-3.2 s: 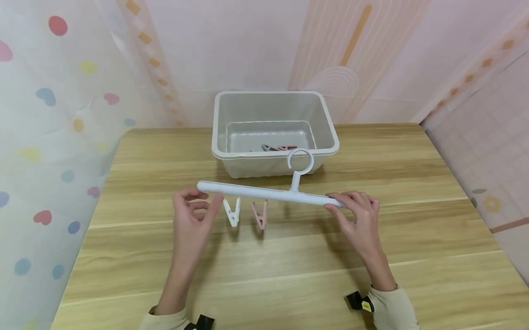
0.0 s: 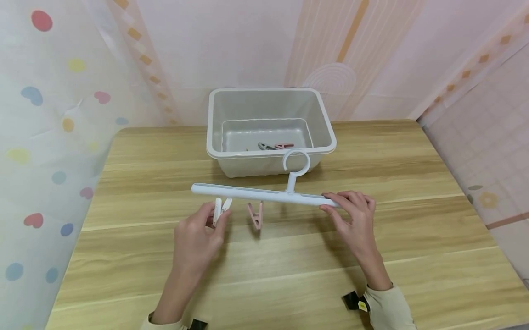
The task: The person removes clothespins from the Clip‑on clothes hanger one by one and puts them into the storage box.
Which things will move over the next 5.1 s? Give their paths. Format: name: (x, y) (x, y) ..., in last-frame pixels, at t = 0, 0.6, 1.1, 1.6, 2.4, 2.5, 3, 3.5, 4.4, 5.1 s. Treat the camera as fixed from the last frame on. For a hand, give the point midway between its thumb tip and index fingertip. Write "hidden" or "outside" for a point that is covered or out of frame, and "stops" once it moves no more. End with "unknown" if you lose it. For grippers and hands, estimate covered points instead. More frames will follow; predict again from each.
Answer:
white clothespin: (220, 210) (221, 208) (221, 205) (221, 202) (223, 210) (224, 211) (231, 218) (231, 214) (239, 173) (250, 146)
left hand: (215, 212) (214, 211) (215, 206) (210, 204) (220, 210) (221, 210) (226, 218) (226, 218) (230, 176) (241, 152)

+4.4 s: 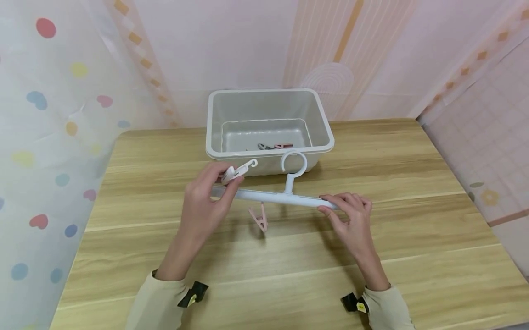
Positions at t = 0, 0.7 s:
white clothespin: (236, 172) (247, 146)
left hand: (227, 176) (238, 152)

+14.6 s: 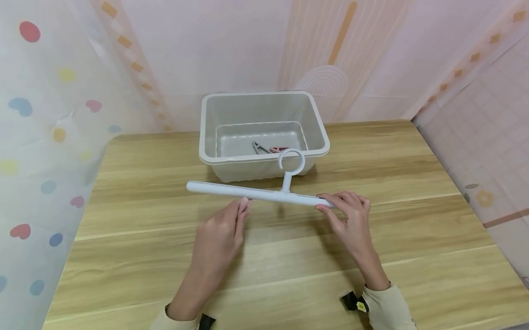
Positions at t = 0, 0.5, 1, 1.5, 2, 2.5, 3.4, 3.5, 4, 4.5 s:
pink clothespin: (243, 205) (246, 205) (244, 214) (251, 226) (244, 214) (242, 192) (246, 161) (248, 158) (253, 143) (254, 131)
left hand: (235, 207) (238, 207) (239, 212) (246, 229) (236, 216) (233, 196) (237, 167) (237, 164) (243, 147) (243, 137)

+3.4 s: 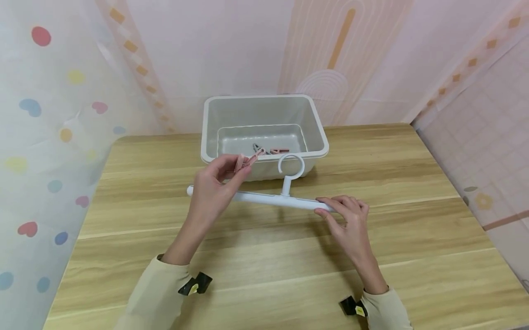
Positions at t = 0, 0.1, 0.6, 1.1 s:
pink clothespin: (247, 161) (248, 159) (254, 144) (254, 132)
left hand: (238, 167) (238, 164) (244, 148) (244, 138)

